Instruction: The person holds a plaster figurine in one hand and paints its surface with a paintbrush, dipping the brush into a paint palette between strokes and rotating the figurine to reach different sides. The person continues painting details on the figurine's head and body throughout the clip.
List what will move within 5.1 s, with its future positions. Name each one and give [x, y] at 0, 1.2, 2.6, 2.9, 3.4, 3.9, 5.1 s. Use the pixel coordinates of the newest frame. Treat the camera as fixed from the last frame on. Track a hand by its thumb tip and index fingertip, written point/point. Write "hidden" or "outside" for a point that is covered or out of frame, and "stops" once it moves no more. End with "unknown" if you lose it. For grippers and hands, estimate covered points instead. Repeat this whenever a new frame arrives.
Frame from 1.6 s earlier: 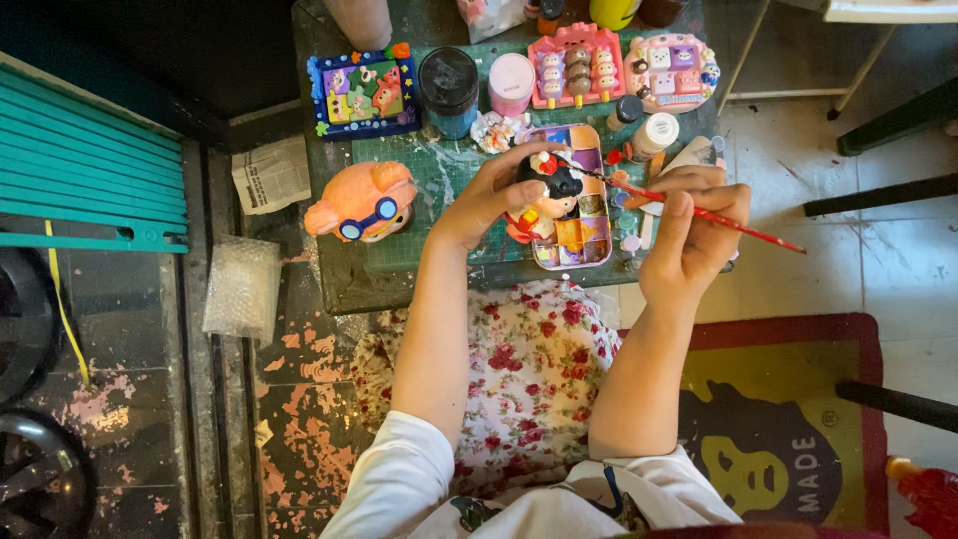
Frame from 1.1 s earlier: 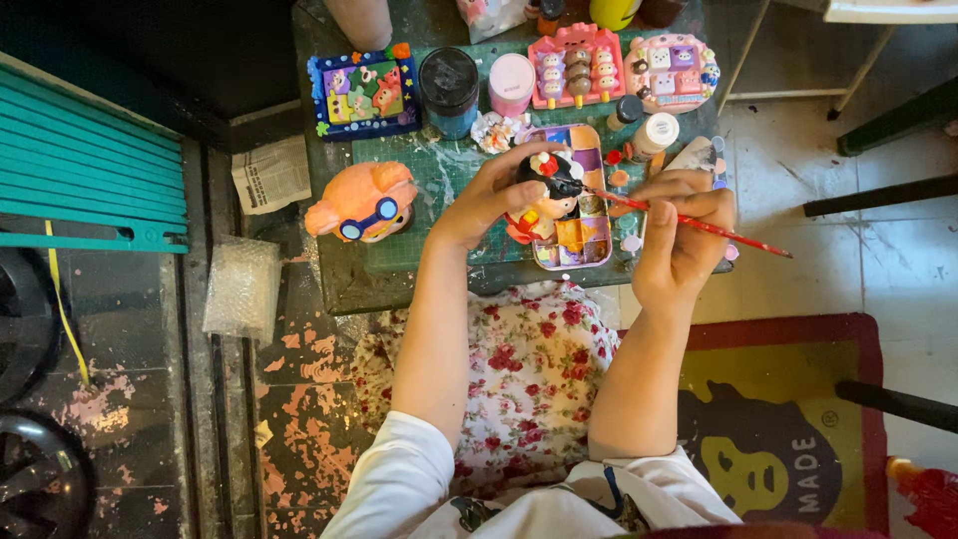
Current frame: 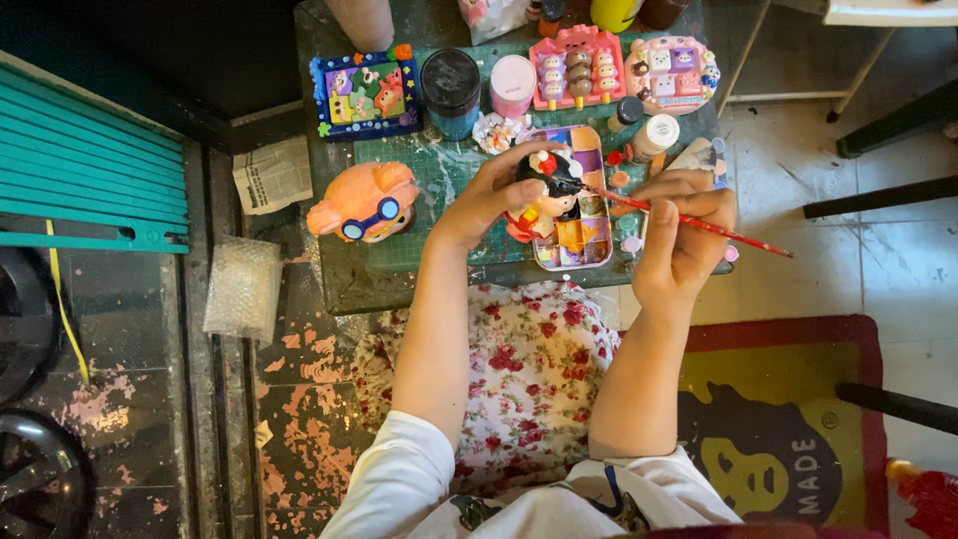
black-haired plaster figurine: [545, 190] [544, 190] [527, 147] [527, 147] [525, 147] [526, 146] [514, 144]
red paintbrush: [684, 220] [681, 217] [645, 204] [645, 204] [644, 203] [642, 202] [672, 176]
left hand: [536, 190]/[558, 151] [534, 187]/[552, 147] [563, 159]/[503, 102] [560, 158]/[503, 103] [560, 157]/[498, 102] [557, 155]/[500, 105] [544, 156]/[490, 108]
right hand: [662, 199]/[671, 207] [665, 200]/[676, 205] [633, 184]/[647, 199] [633, 184]/[645, 197] [632, 183]/[643, 196] [630, 184]/[641, 197] [654, 164]/[653, 173]

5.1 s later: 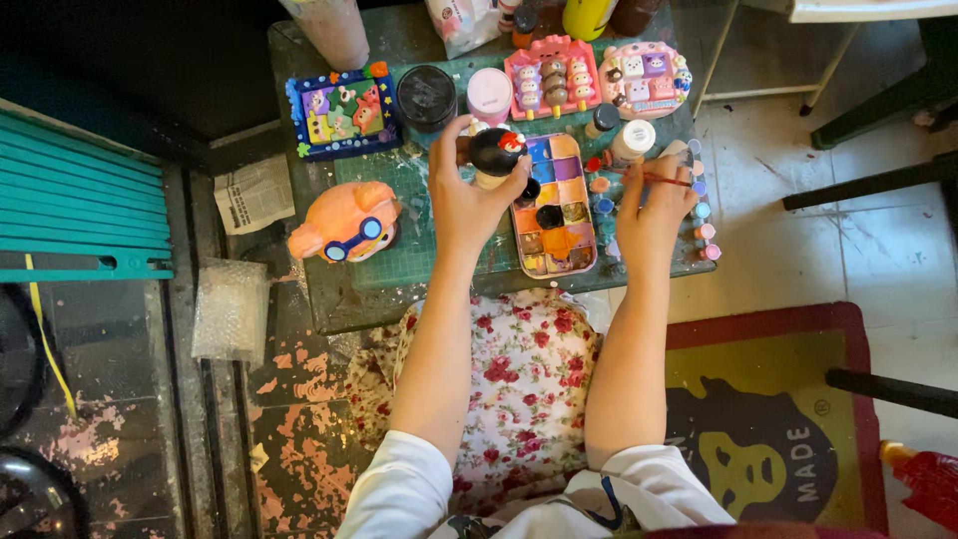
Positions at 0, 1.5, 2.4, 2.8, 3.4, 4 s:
red paintbrush: [653, 177] [622, 208] [606, 210] [603, 207] stops
right hand: [634, 167]/[634, 175] [608, 192]/[615, 202] [590, 189]/[596, 196] [590, 188]/[594, 190] [582, 193]/[594, 196] [579, 196]/[593, 198]

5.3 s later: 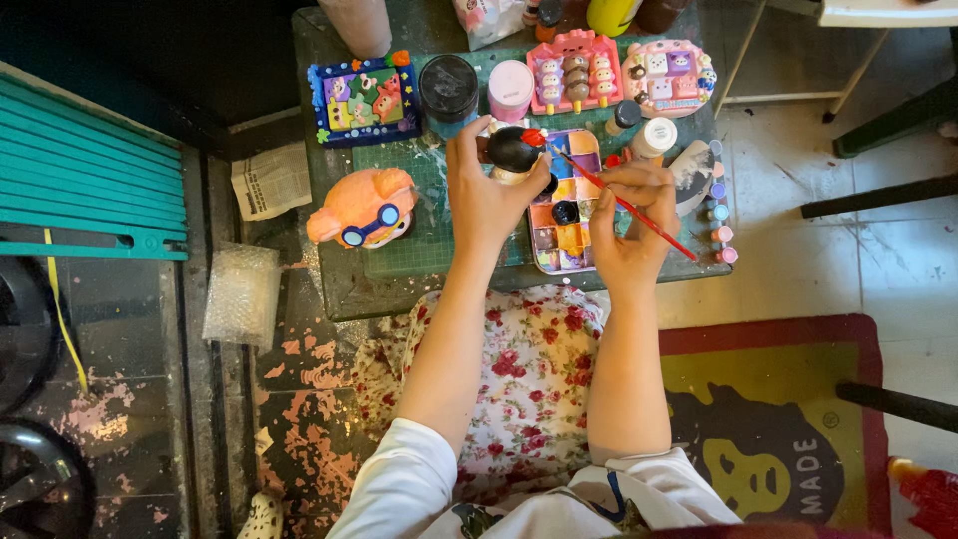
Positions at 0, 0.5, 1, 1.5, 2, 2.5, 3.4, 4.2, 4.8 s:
red paintbrush: [623, 202] [620, 205] [623, 205] [621, 207] [625, 211] [622, 214] [630, 225] [646, 231] [650, 232]
left hand: [545, 160]/[488, 119] [548, 158]/[488, 113] [547, 158]/[486, 110] [542, 157]/[481, 107] [543, 153]/[480, 107] [542, 157]/[479, 112] [543, 165]/[475, 128] [549, 175]/[479, 139] [551, 179]/[477, 138]
right hand: [602, 189]/[613, 193] [604, 191]/[614, 193] [606, 189]/[619, 196] [606, 192]/[619, 196] [605, 194]/[620, 200] [606, 200]/[622, 205] [608, 206]/[628, 213] [623, 210]/[640, 219] [627, 212]/[648, 221]

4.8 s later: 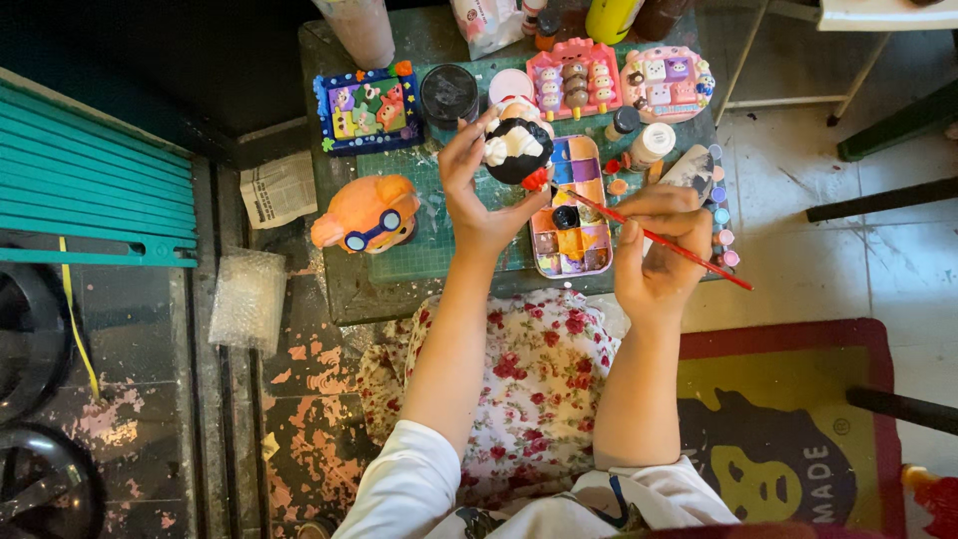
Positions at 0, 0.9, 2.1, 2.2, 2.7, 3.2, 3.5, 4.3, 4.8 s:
black-haired plaster figurine: [518, 147] [518, 147] [522, 165] [523, 166] [529, 169] [535, 174] stops
red paintbrush: [650, 235] [644, 237] [629, 221] [626, 217] [664, 214] [652, 213] stops
left hand: [552, 184]/[478, 144] [550, 178]/[479, 141] [545, 166]/[511, 130] [546, 168]/[512, 132] [548, 169]/[525, 131] [547, 179]/[536, 144] stops
right hand: [627, 216]/[647, 224] [619, 218]/[639, 224] [610, 205]/[630, 211] [606, 204]/[624, 208] [638, 193]/[654, 201] [639, 196]/[652, 206] [635, 193]/[648, 201] [627, 197]/[646, 206] [626, 196]/[648, 209]

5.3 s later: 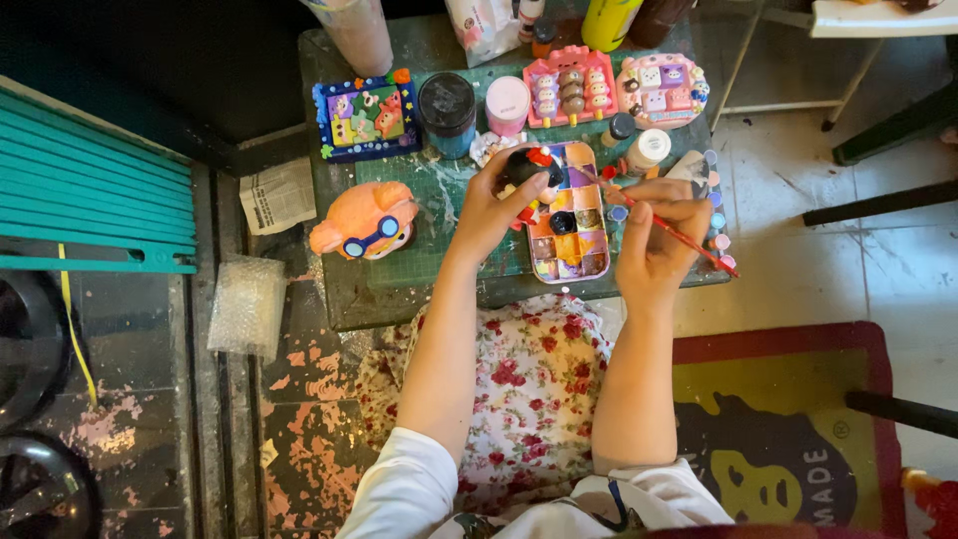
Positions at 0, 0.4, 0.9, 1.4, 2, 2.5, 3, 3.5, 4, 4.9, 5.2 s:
black-haired plaster figurine: [531, 180] [532, 180] [542, 193] [555, 194] [610, 174] [588, 172] [527, 144] [519, 153] [521, 157] stops
red paintbrush: [654, 219] [669, 199] [604, 199] [626, 202] [679, 205] [651, 196] [728, 230] [692, 199] [668, 193] [678, 223] [647, 221]
left hand: [542, 181]/[536, 152] [531, 175]/[535, 155] [542, 185]/[550, 170] [505, 160]/[549, 157] [546, 195]/[565, 192] [553, 187]/[562, 197] [513, 162]/[505, 159] [514, 161]/[496, 166] [522, 164]/[497, 164] [521, 169]/[498, 164] [526, 171]/[498, 166]
right hand: [637, 202]/[653, 210] [636, 197]/[637, 197] [514, 239]/[580, 197] [523, 223]/[597, 188] [563, 196]/[650, 198] [547, 200]/[625, 189] [722, 192]/[685, 179] [665, 188]/[666, 191] [648, 189]/[651, 188] [663, 206]/[668, 211] [631, 209]/[636, 209]

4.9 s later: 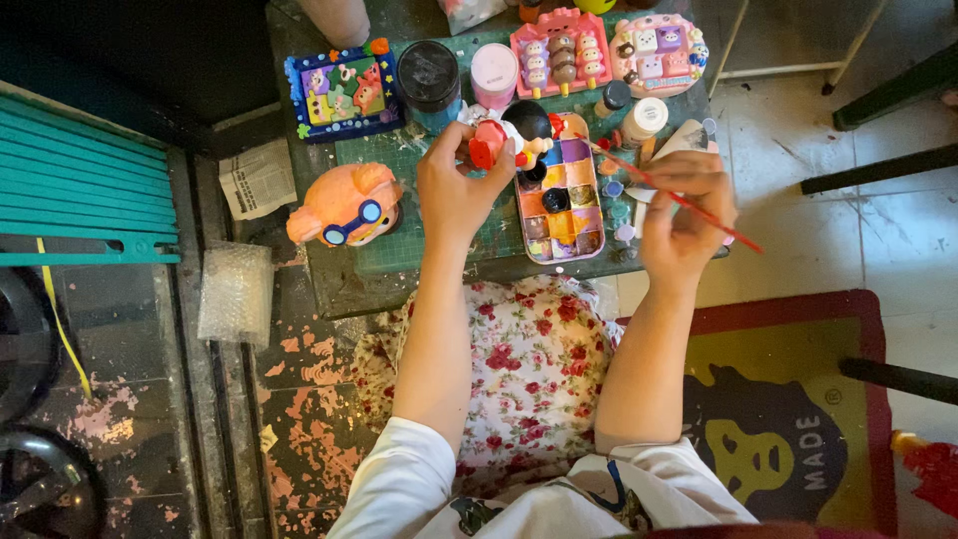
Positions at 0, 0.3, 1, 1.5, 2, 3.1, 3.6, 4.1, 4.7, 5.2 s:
red paintbrush: [675, 198] [642, 196] [635, 195] [631, 196] [629, 196] [627, 194] [637, 198] [665, 219] [626, 208] [674, 192]
left hand: [511, 145]/[486, 139] [516, 146]/[487, 141] [519, 153]/[485, 141] [522, 154]/[484, 144] [522, 155]/[484, 144] [518, 151]/[482, 141] [511, 147]/[482, 143] [479, 131]/[496, 145] [481, 132]/[486, 157] [465, 129]/[490, 112]
right hand: [659, 180]/[665, 185] [626, 184]/[631, 184] [619, 188]/[624, 184] [613, 188]/[619, 184] [611, 189]/[616, 183] [610, 187]/[616, 183] [621, 185]/[625, 184] [636, 193]/[649, 196] [607, 189]/[613, 190] [674, 191]/[686, 192]

